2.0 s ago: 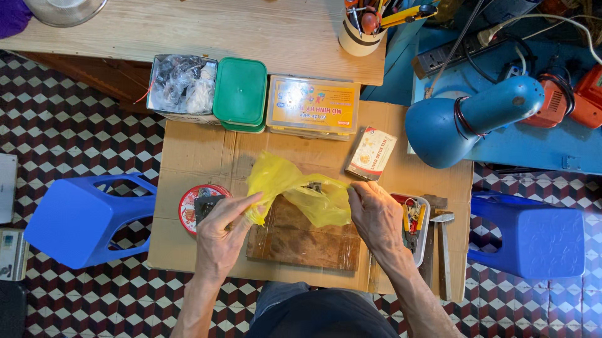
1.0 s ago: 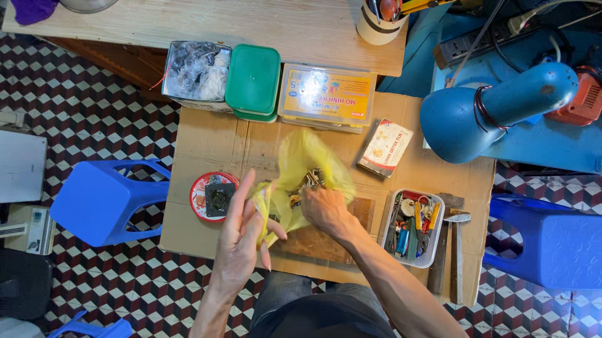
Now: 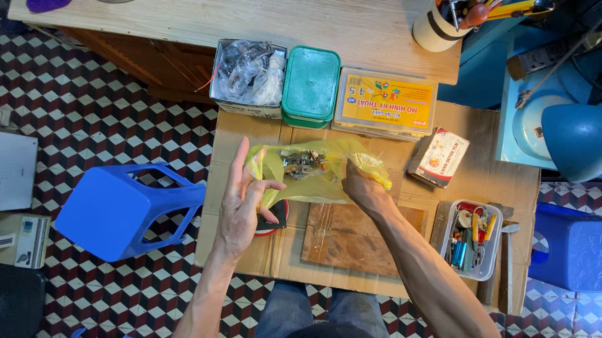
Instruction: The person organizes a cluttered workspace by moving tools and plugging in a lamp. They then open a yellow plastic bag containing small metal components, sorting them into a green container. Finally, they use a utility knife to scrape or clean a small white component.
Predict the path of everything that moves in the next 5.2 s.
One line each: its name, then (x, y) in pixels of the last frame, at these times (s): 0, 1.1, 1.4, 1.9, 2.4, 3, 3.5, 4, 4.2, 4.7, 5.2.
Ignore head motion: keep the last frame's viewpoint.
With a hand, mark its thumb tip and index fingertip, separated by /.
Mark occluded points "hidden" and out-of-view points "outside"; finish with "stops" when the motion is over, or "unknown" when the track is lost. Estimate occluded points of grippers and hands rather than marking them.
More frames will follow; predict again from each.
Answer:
yellow plastic bag: (315, 172) (307, 159) (315, 163) (317, 160) (318, 165) (323, 162) (346, 161) stops
plastic container with green lid: (310, 84) (310, 84) (310, 84) (310, 84) (310, 84) (312, 78) (346, 117) (412, 245) (411, 245) (415, 243) (426, 247)
left hand: (260, 181)/(244, 140) (261, 185)/(245, 152) (256, 163)/(224, 132) (306, 144)/(298, 154) (294, 107)/(282, 114) (304, 104)/(298, 113) (316, 147)/(304, 136) (384, 257)/(373, 235) (385, 260)/(370, 238) (404, 257)/(389, 238) (423, 253)/(400, 231)
right hand: (343, 179)/(347, 160) (308, 157)/(310, 147) (313, 160)/(314, 153) (315, 158)/(316, 147) (315, 160)/(317, 148) (321, 182)/(318, 165) (385, 235)/(385, 221) (455, 269)/(439, 252) (442, 263)/(436, 253) (475, 272)/(475, 268) (480, 263)/(479, 251)

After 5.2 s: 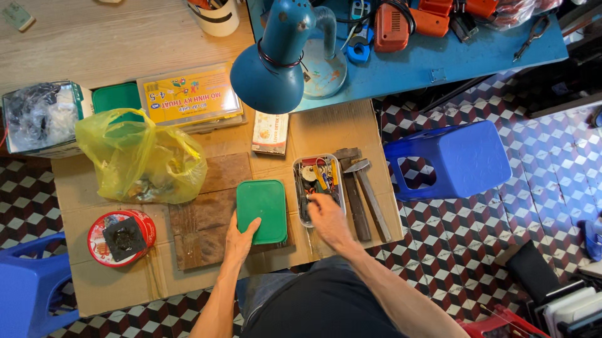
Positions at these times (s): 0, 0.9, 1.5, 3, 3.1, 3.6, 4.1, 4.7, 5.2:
yellow plastic bag: (143, 160) (143, 160) (143, 160) (127, 178) (129, 180) (102, 176) (107, 176) stops
plastic container with green lid: (262, 212) (324, 197) (325, 198) (298, 194) stops
bunch of small metal plates: hidden hidden hidden hidden hidden hidden hidden (163, 184) (140, 177)
left hand: (258, 219)/(244, 207) (312, 213)/(299, 195) (304, 197)/(297, 198) (41, 213)/(46, 213) (36, 217)/(41, 214) (30, 221)/(41, 212) (35, 223)/(48, 214) (43, 221)/(56, 214) (49, 223)/(61, 215)
right hand: (312, 209)/(315, 199) (340, 205)/(344, 194) (337, 189)/(337, 188) (158, 184)/(163, 184) (161, 183)/(166, 182) (157, 187)/(147, 169) (161, 189)/(151, 178) (162, 181)/(164, 176) (139, 170)/(142, 166)

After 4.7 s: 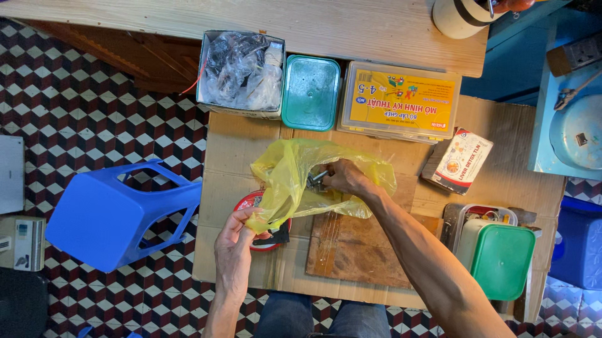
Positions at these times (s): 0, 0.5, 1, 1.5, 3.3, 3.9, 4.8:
yellow plastic bag: (318, 180) (316, 181) (332, 167) (343, 175) (312, 193) stops
bunch of small metal plates: (318, 177) (323, 177) (497, 248) (500, 255) stops
left hand: (253, 221)/(260, 212) (257, 224)/(264, 214) (305, 212)/(305, 204) (328, 221)/(314, 201) (273, 220)/(275, 199) (263, 225)/(264, 200) (267, 221)/(269, 199)
right hand: (325, 179)/(324, 172) (334, 174)/(333, 168) (506, 256)/(506, 249) (526, 258)/(515, 251) (326, 187)/(324, 179) (325, 184)/(323, 179) (318, 195)/(323, 189)

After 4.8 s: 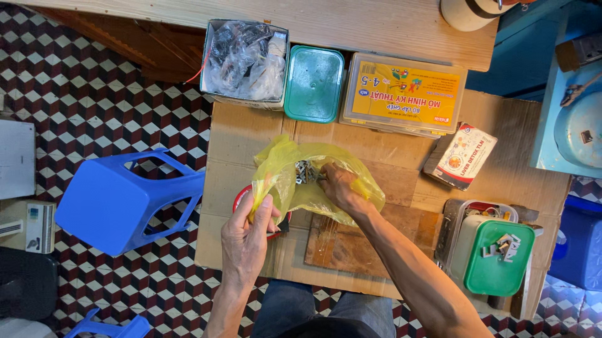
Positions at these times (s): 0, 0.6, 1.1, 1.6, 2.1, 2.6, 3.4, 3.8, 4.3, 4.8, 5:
yellow plastic bag: (312, 181) (332, 150) (332, 150) (332, 150) (332, 150) (332, 150) (332, 150) (332, 150) (332, 150) (332, 150) (309, 146)
E-shaped metal plate: (321, 176) (423, 235) (517, 265) (496, 287) (511, 279) stops
E-shaped metal plate: hidden hidden hidden (475, 219) (498, 202) (524, 198) (526, 198) (523, 230) (508, 250) (495, 266) (491, 273)
left hand: (268, 202)/(270, 182) (377, 252)/(363, 220) (492, 246)/(487, 232) (506, 222)/(496, 206) (530, 225)/(516, 199) (555, 223)/(550, 194) (557, 224)/(550, 196) (548, 256)/(557, 230) (503, 292)/(524, 280) (422, 211)/(406, 192) (361, 145)/(332, 125)
right hand: (321, 182)/(326, 176) (422, 242)/(431, 232) (515, 267)/(525, 257) (505, 279)/(503, 272) (578, 269)/(563, 258) (586, 216)/(568, 205) (585, 217)/(569, 205) outside/(583, 239) (538, 295)/(543, 289) (503, 274)/(505, 258) (437, 244)/(438, 227)

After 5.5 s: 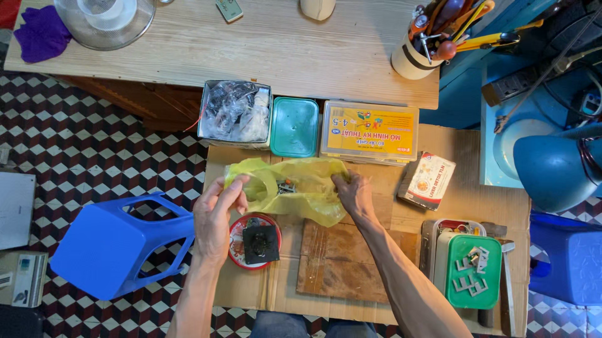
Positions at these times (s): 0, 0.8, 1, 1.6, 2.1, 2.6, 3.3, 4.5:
yellow plastic bag: (290, 188) (399, 251) (414, 272) (389, 284) (390, 286) (391, 278) (375, 254) (371, 249)
left hand: (236, 182)/(249, 178) (357, 267)/(373, 237) (377, 295)/(389, 266) (376, 302)/(387, 265) (379, 316)/(355, 290) (432, 329)/(421, 330) (347, 243)/(351, 230) (357, 212)/(357, 208)
right hand: (330, 175)/(335, 174) (460, 265)/(457, 255) (474, 294)/(486, 278) (370, 297)/(368, 285) (367, 264)/(368, 255) (359, 281)/(355, 267) (393, 241)/(382, 230) (377, 234)/(383, 227)

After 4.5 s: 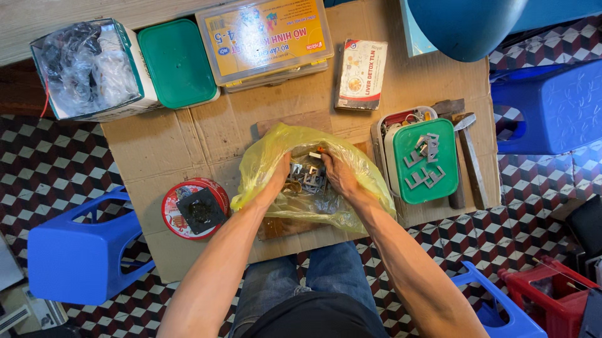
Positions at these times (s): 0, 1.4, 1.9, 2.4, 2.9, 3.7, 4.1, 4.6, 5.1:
yellow plastic bag: (310, 180) (322, 192) (329, 206) (329, 206) (329, 206) (323, 190) (323, 192) (318, 186) (320, 198)
small stack of notched metal plates: hidden (346, 192) (331, 189) (327, 194) (329, 207) (447, 163) (449, 161) (444, 171) (444, 171)
left hand: (288, 145)/(287, 140) (314, 186)/(311, 176) (325, 201)/(325, 199) (324, 214)/(319, 200) (324, 219)/(318, 197) (315, 223)/(313, 204) (316, 215)/(316, 200) (322, 206)/(325, 190) (300, 206)/(296, 192)
right hand: (328, 161)/(333, 151) (353, 196)/(351, 189) (336, 200)/(339, 183) (325, 209)/(331, 198) (330, 220)/(335, 204) (444, 170)/(451, 160) (446, 166)/(455, 156) (323, 232)/(319, 212) (335, 202)/(336, 199)

